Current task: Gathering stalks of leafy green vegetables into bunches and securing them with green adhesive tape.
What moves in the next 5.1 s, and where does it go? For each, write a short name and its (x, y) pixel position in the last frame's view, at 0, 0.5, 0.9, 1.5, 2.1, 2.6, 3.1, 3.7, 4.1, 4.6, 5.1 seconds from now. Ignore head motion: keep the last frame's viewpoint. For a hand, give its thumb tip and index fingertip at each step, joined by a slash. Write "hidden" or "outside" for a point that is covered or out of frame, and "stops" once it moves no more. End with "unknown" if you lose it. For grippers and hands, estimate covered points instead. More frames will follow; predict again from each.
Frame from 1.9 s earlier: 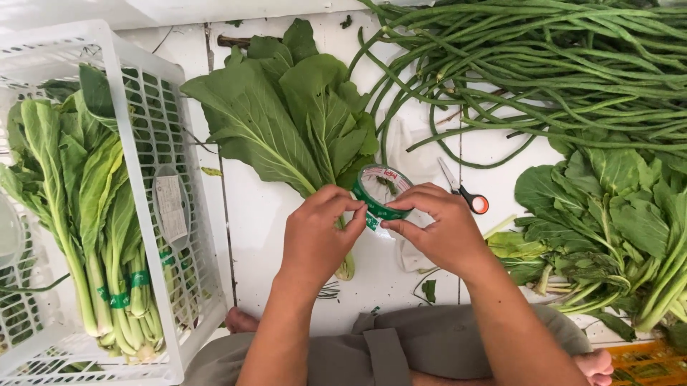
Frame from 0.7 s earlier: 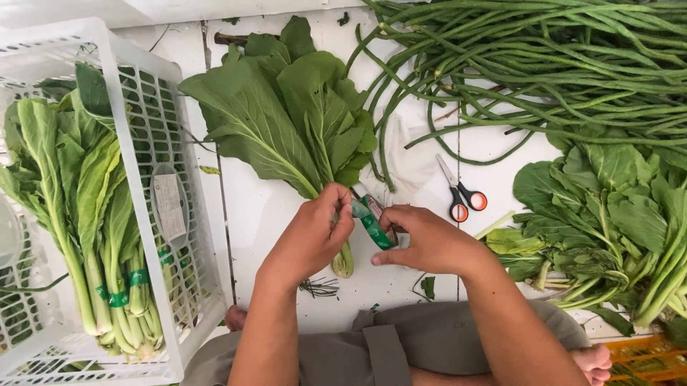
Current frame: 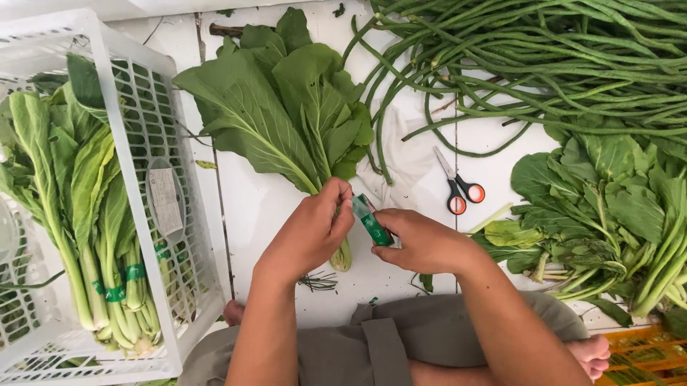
roll of green tape: (375, 222) (374, 224) (381, 229) (382, 232) (374, 222) (376, 228) (370, 232) (372, 243) (380, 236) (417, 128) (417, 128)
black and orange scissors: (456, 184) (456, 184) (456, 186) (457, 178) (391, 216) (417, 222) (410, 233) (401, 237) (414, 234) (444, 194) (446, 204)
left hand: (347, 203)/(348, 208) (356, 209)/(354, 214) (365, 215)/(362, 219) (366, 217)/(365, 221) (349, 199)/(349, 207) (358, 206)/(357, 211) (362, 211)/(363, 213) (368, 213)/(367, 214) (360, 209)/(363, 209) (349, 193)/(374, 195) (352, 195)/(377, 193)
right hand: (382, 251)/(372, 235) (435, 221)/(435, 196) (456, 208)/(467, 186) (451, 199)/(457, 171) (382, 240)/(388, 206) (423, 253)/(431, 207) (426, 260)/(424, 223) (417, 258)/(413, 234) (442, 247)/(429, 234) (457, 211)/(457, 211) (424, 202)/(424, 191)

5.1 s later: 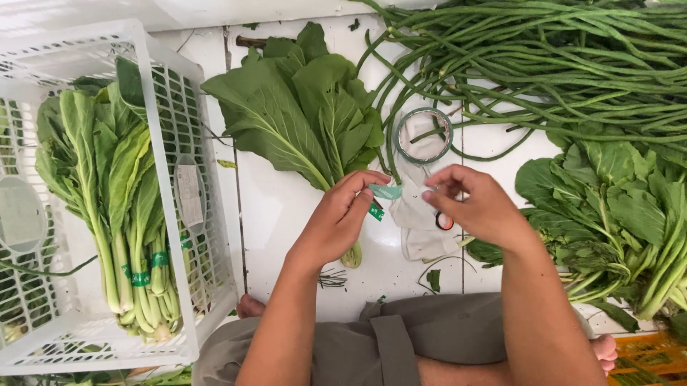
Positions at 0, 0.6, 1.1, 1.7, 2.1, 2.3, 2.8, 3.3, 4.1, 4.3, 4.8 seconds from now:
large bunch of leafy greens: (311, 130) (311, 130) (324, 128) (305, 156) (300, 173) (305, 171) (305, 186) (361, 157) (377, 236) (380, 244) (385, 232)
strip of green tape: (385, 191) (412, 189) (435, 173) (394, 176) (391, 176) (405, 167) (384, 179) (457, 144) (432, 196) (434, 197) (447, 178)
left hand: (364, 190)/(388, 189) (381, 196)/(376, 184) (366, 191)/(330, 199) (362, 167)/(347, 176) (339, 165)/(338, 200) (318, 167)/(328, 175) (318, 168)/(327, 194) (392, 188)/(398, 225) (435, 270)/(412, 239) (444, 268)/(417, 246) (423, 236)/(398, 239)
right hand: (432, 202)/(432, 192) (437, 186)/(432, 190) (448, 182)/(446, 181) (406, 184)/(404, 186) (405, 184)/(402, 183) (418, 174)/(415, 172) (388, 192)/(390, 188) (466, 153)/(467, 149) (458, 218)/(459, 208) (458, 215)/(457, 207) (460, 193)/(462, 186)

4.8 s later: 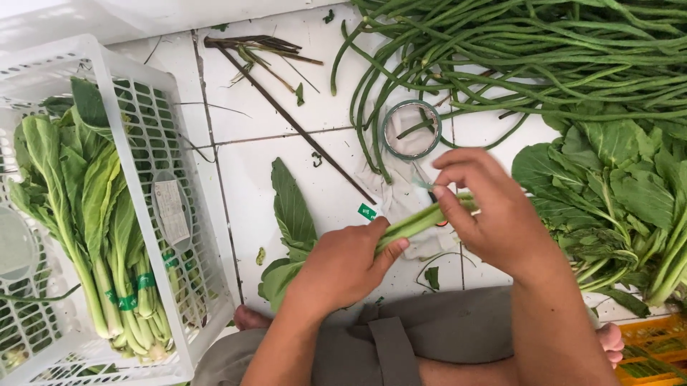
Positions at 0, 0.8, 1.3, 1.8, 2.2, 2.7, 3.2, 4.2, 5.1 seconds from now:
large bunch of leafy greens: (354, 249) (359, 260) (364, 261) (362, 256) (351, 249) (350, 239) (341, 247) (303, 250) (302, 242)
strip of green tape: (422, 181) (386, 182) (385, 164) (403, 147) (390, 155) (393, 170) (383, 176) (369, 214) (370, 210)
left hand: (403, 243)/(379, 246) (384, 232)/(385, 262) (402, 271)/(390, 224) (383, 234)/(397, 221) (382, 222)/(393, 209) (382, 225)/(386, 206) (373, 231)/(384, 218) (359, 225)/(365, 211) (356, 216)/(362, 199)
right hand: (437, 197)/(438, 189) (408, 196)/(404, 193) (405, 178)/(404, 175) (415, 169)/(416, 164) (405, 171)/(406, 166) (413, 183)/(416, 179) (405, 185)/(404, 183) (393, 207)/(383, 210) (381, 218)/(376, 226)

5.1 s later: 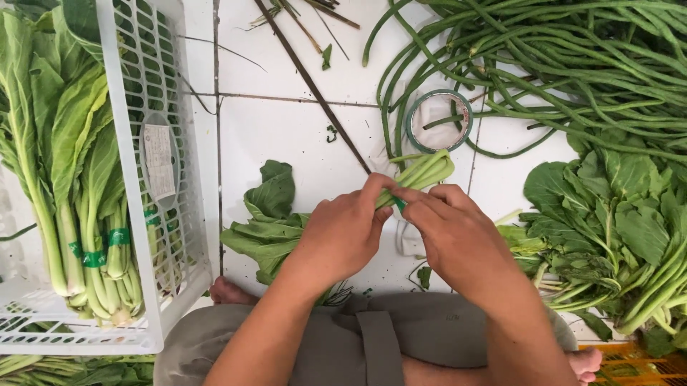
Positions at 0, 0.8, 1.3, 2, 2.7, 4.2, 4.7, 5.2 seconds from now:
large bunch of leafy greens: (322, 225) (319, 213) (319, 213) (369, 220) (390, 247) (325, 234) (328, 170) (383, 106)
strip of green tape: (400, 204) (397, 191) (400, 185) (412, 189) (408, 204) (401, 241) (415, 216) (418, 204)
left hand: (385, 208)/(391, 190) (382, 192)/(385, 181) (383, 192)/(399, 162) (396, 204)/(411, 192) (385, 200)/(410, 191) (398, 251)/(363, 247) (419, 226)/(386, 223) (402, 191)/(430, 196)
right hand: (414, 214)/(406, 222) (412, 198)/(416, 200) (408, 199)/(407, 211) (412, 199)/(408, 210) (427, 195)/(436, 176) (520, 178)/(496, 148) (412, 243)/(405, 236) (395, 236)/(393, 222)

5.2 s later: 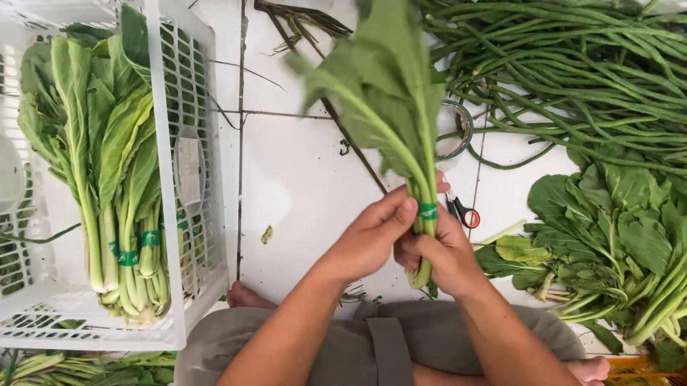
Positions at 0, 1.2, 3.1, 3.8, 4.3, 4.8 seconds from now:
large bunch of leafy greens: (397, 118) (236, 121) (3, 153) stops
strip of green tape: (427, 210) (298, 203) hidden hidden hidden hidden
left hand: (413, 197)/(439, 203) (279, 199)/(291, 180) (236, 218)/(224, 220) (306, 218)/(312, 211) (326, 210)/(333, 202) (337, 217)/(345, 204)
right hand: (406, 241)/(404, 228) (456, 184)/(437, 190) (434, 226)/(414, 218) (485, 228)/(490, 224) (613, 306)/(656, 304) outside

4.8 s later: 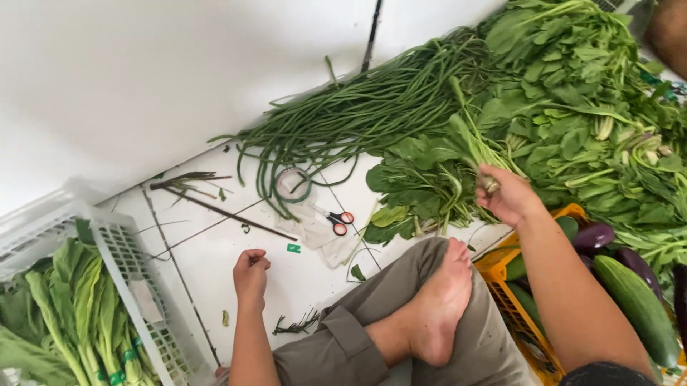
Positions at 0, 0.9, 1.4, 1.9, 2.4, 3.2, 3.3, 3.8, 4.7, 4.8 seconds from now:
roll of green tape: (292, 184) (292, 184) (298, 188) (284, 204) (279, 220) (277, 224) (277, 226) (278, 242) (281, 250) (278, 248)
small bunch of leafy greens: (472, 150) (197, 231) (198, 193) stops
left hand: (265, 266)/(266, 255) (232, 224)/(239, 232) (228, 229)/(197, 249) (282, 222)/(256, 208) (281, 225)/(264, 211) (267, 228)/(264, 232) (264, 227)/(262, 232) (248, 228)/(252, 231) (257, 228)/(261, 230) (257, 229)/(261, 231)
right hand: (482, 166)/(484, 174) (274, 250)/(278, 236) (318, 204)/(310, 196) (298, 211)/(293, 209) (294, 230)/(291, 227) (293, 237)/(288, 235) (291, 238)/(287, 236) (299, 247)/(296, 252) (298, 269)/(293, 264) (305, 262)/(299, 258)

